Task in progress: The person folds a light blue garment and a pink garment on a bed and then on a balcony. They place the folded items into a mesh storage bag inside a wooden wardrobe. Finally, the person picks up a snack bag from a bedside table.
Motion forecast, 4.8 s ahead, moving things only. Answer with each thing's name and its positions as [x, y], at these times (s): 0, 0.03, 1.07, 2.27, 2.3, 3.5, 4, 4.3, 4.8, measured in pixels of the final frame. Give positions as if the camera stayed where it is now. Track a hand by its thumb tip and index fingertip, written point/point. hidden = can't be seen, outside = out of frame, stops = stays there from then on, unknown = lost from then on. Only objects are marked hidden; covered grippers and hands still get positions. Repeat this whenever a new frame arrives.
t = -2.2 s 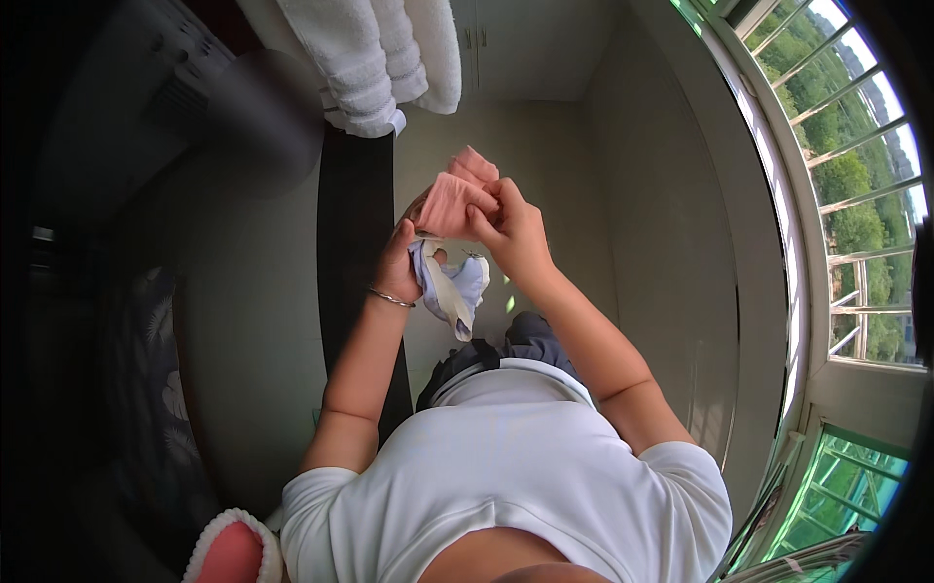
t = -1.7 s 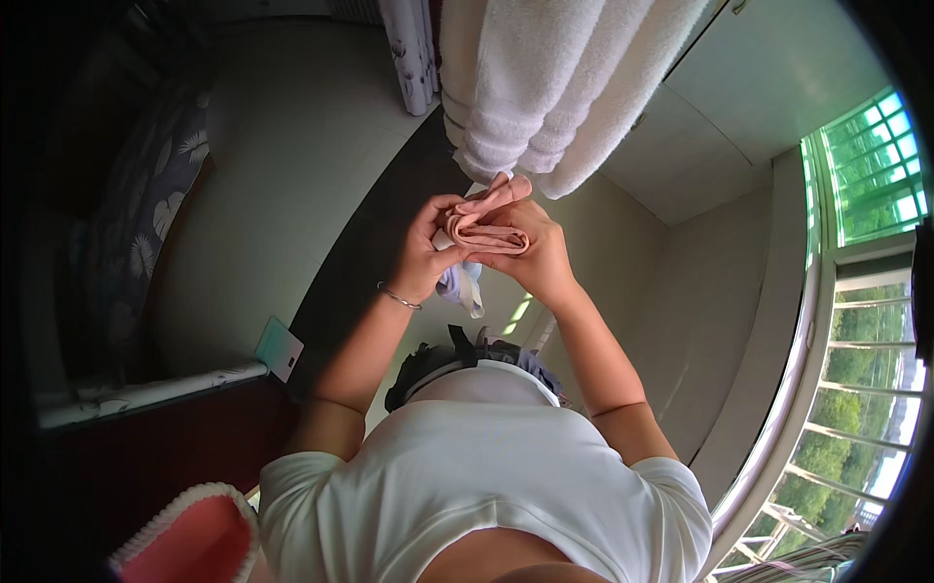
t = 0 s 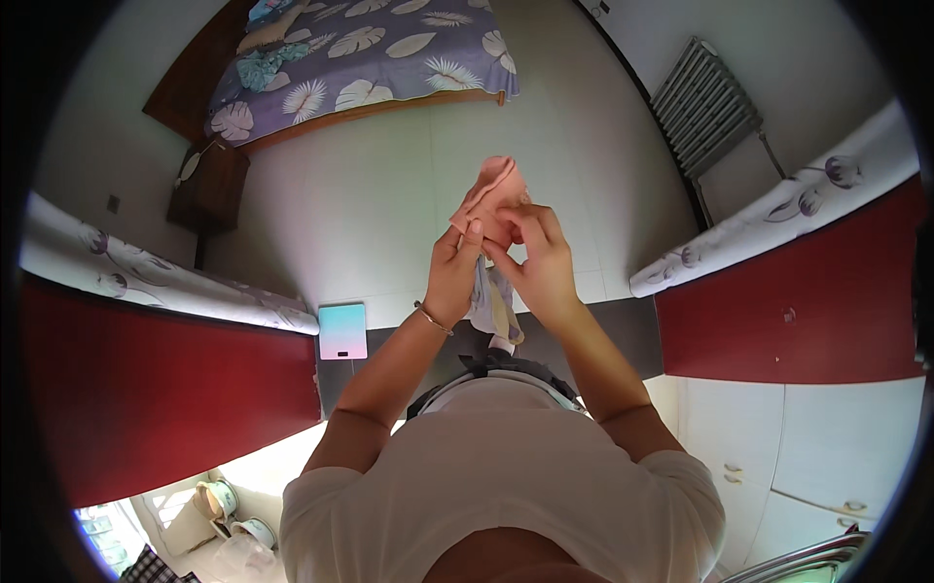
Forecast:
pink garment: [492, 197] [499, 186] [648, 103] [585, 123] [581, 117] [460, 47] [502, 57] [494, 68] [485, 58]
light blue garment with cream trim: [493, 303] [500, 291] [617, 125] [540, 115] [536, 110] [449, 56] [508, 62] [499, 68] [495, 68]
left hand: [475, 217]/[494, 219] [479, 204]/[500, 207] [642, 92]/[652, 99] [584, 98]/[590, 138] [581, 94]/[589, 133] [454, 49]/[458, 51] [500, 57]/[502, 57] [504, 64]/[501, 61] [488, 57]/[487, 58]
right hand: [494, 243]/[505, 215] [500, 226]/[510, 204] [676, 95]/[669, 97] [616, 110]/[609, 115] [612, 104]/[605, 110] [470, 44]/[469, 54] [507, 56]/[506, 62] [501, 63]/[496, 69] [493, 56]/[491, 54]

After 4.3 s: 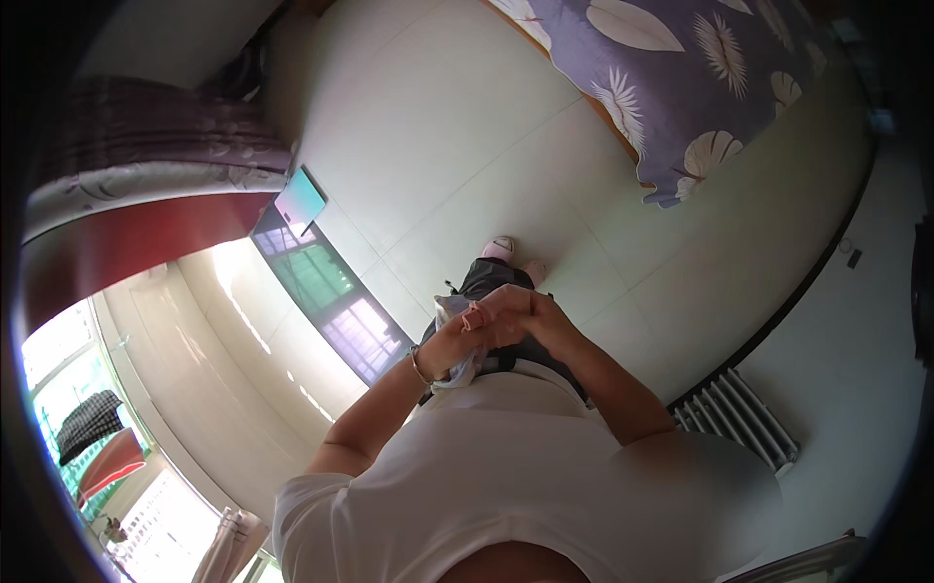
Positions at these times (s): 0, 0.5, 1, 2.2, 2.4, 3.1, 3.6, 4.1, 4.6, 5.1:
pink garment: [479, 315] [511, 274] [687, 251] [878, 280] [888, 267] [889, 227] [888, 212] [898, 200] hidden hidden
light blue garment with cream trim: [457, 343] [464, 327] [604, 312] [875, 259] [885, 251] [890, 206] [888, 207] [900, 191] hidden hidden
left hand: [491, 332]/[492, 327] [506, 288]/[499, 289] [670, 274]/[669, 258] [879, 274]/[875, 274] [889, 261]/[885, 260] [890, 224]/[889, 224] [890, 210]/[887, 210] [900, 200]/[893, 200] unknown
right hand: [504, 315]/[498, 304] [525, 285]/[536, 274] [702, 267]/[711, 255] [880, 283]/[880, 289] [889, 274]/[890, 279] [888, 224]/[886, 224] [887, 219]/[881, 219] [898, 204]/[897, 207] unknown

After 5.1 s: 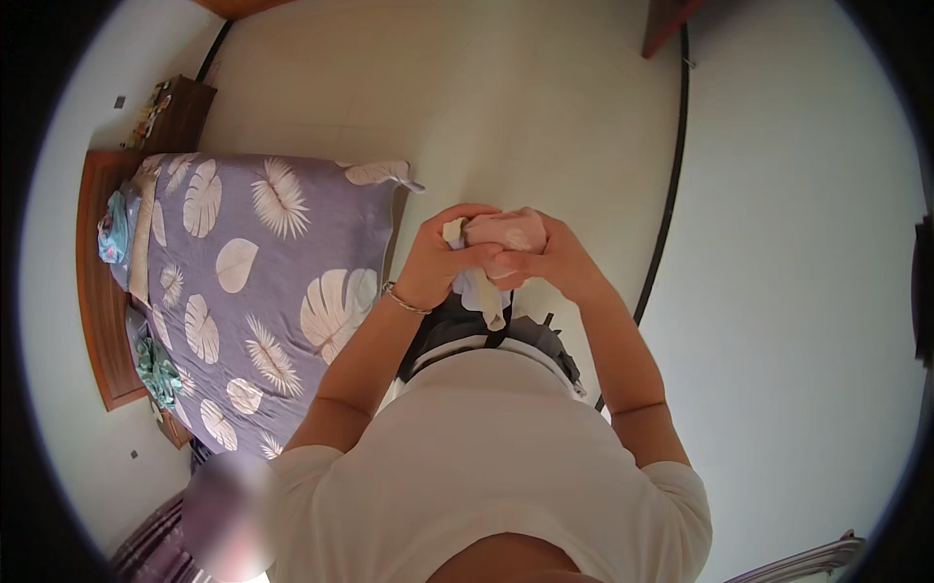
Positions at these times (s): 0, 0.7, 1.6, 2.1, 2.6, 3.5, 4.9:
pink garment: [506, 236] outside outside outside outside outside hidden
light blue garment with cream trim: [482, 291] outside outside [194, 12] outside [178, 6] hidden
left hand: [489, 241]/[487, 206] outside [213, 26]/[218, 25] [183, 24]/[188, 16] outside [176, 14]/[180, 15] unknown
right hand: [507, 246]/[505, 229] outside outside outside outside outside unknown

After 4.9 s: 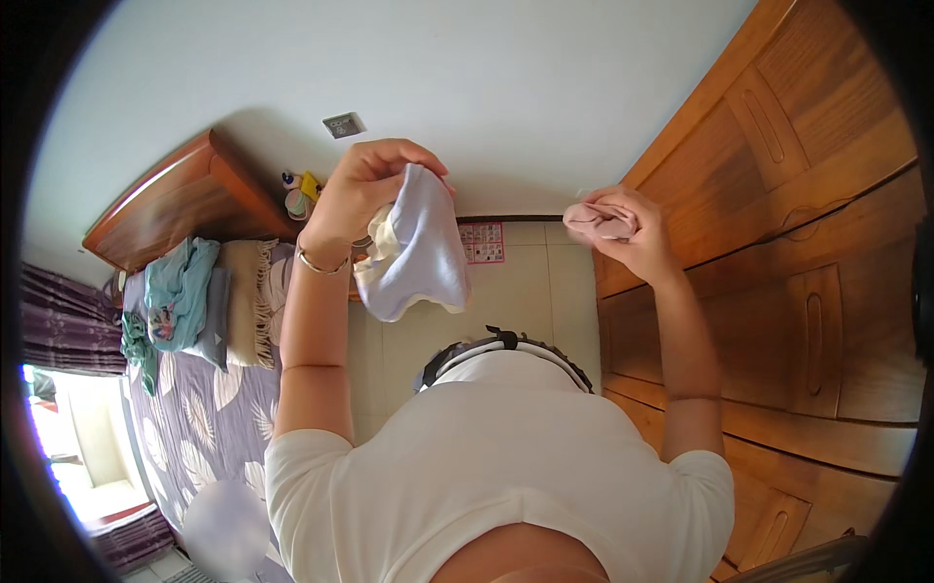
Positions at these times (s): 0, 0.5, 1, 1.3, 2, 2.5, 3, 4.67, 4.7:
pink garment: [598, 223] [496, 274] [546, 261] [574, 251] [528, 267] [551, 248] [539, 260] [709, 372] [707, 373]
light blue garment with cream trim: [416, 251] [458, 216] [510, 274] [530, 214] [432, 253] [496, 228] [495, 223] [733, 342] [732, 343]
wooden wardrobe door: [759, 138] [759, 138] [759, 138] [759, 138] [759, 138] [759, 138] [759, 138] [783, 159] [781, 155]
left hand: [421, 181]/[439, 170] [460, 166]/[485, 163] [499, 256]/[522, 248] [478, 228]/[513, 217] [446, 217]/[474, 232] [433, 202]/[514, 200] [484, 244]/[500, 224] [761, 214]/[772, 210] [761, 205]/[774, 204]
right hand: [594, 234]/[594, 210] [497, 287]/[490, 265] [543, 246]/[536, 243] [564, 266]/[569, 237] [533, 283]/[524, 253] [555, 231]/[541, 235] [542, 251]/[538, 225] [713, 367]/[716, 356] [711, 368]/[715, 358]

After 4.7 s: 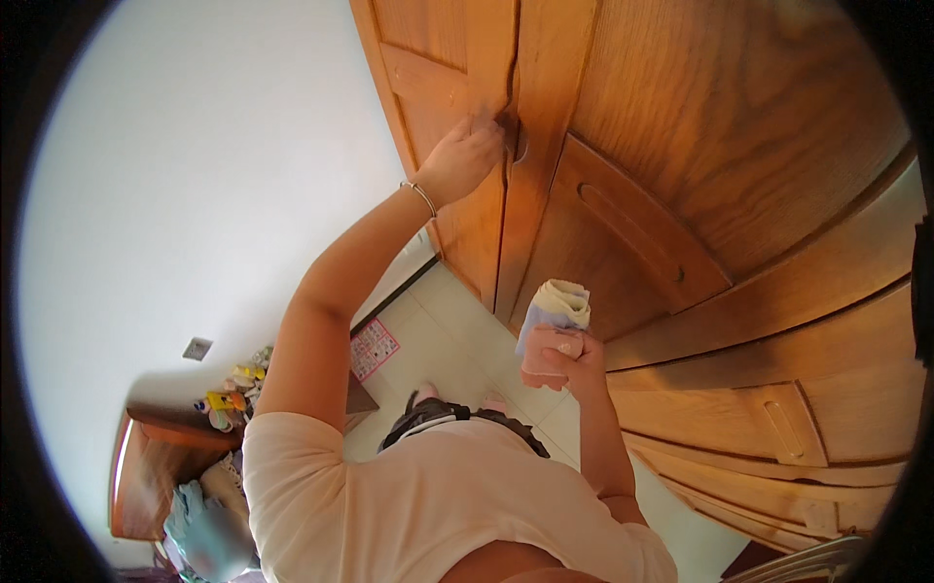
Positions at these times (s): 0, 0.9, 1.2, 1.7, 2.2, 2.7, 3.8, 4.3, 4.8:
pink garment: [549, 357] [512, 333] [496, 327] [464, 304] [437, 286] [382, 238] [500, 14] [482, 42] [484, 35]
light blue garment with cream trim: [556, 309] [526, 287] [509, 283] [480, 259] [457, 243] [397, 205] [447, 87] stops
wooden wardrobe door: [442, 102] [402, 114] [325, 101] [291, 115] [288, 126] [279, 54] stops
left hand: [483, 157]/[497, 142] [392, 203]/[404, 197] [322, 219]/[324, 211] [266, 221]/[263, 194] [266, 194]/[242, 177] [369, 225]/[376, 217] [444, 82]/[451, 60] stops
right hand: [546, 352]/[550, 335] [508, 326]/[514, 314] [494, 318]/[501, 311] [466, 295]/[475, 286] [444, 279]/[456, 267] [397, 230]/[402, 224] [532, 18]/[545, 14] [506, 26]/[512, 29] [559, 37]/[572, 33]

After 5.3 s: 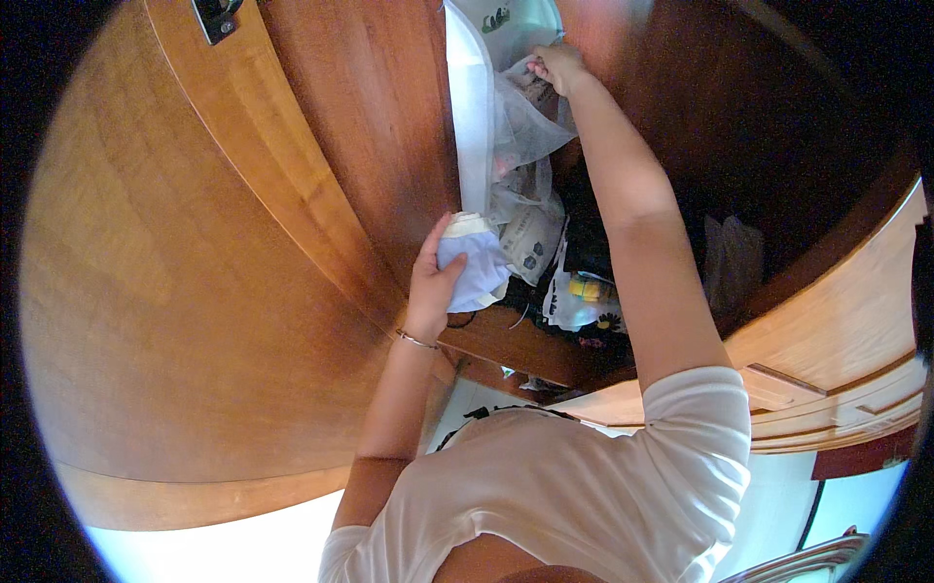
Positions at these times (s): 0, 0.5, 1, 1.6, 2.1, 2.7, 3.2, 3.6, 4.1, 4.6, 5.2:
light blue garment with cream trim: [474, 262] [463, 247] [454, 247] [452, 248] [445, 263] [415, 276] [405, 257] [401, 267] [400, 268] [418, 257] [390, 205]
printed plastic zip pouch: [540, 90] [536, 42] [540, 60] [534, 102] [468, 81] [468, 81] [468, 81] [468, 81] [468, 81] [468, 81] hidden
frosted plastic zip bag: hidden hidden hidden hidden hidden [454, 203] [441, 180] [416, 191] [428, 187] [405, 161] [434, 246]
left hand: [467, 257]/[454, 217] [457, 257]/[466, 236] [456, 256]/[454, 227] [451, 256]/[450, 229] [434, 268]/[448, 228] [415, 237]/[419, 221] [394, 244]/[406, 223] [388, 251]/[401, 221] [388, 255]/[391, 232] [401, 245]/[402, 206] [413, 259]/[406, 210]
right hand: [532, 50]/[533, 52] outside [574, 26]/[566, 25] [541, 65]/[542, 68] [564, 110]/[551, 106] [442, 204]/[463, 190] [456, 150]/[447, 151] [408, 185]/[412, 181] [452, 168]/[443, 171] [436, 127]/[413, 138] [440, 172]/[446, 208]

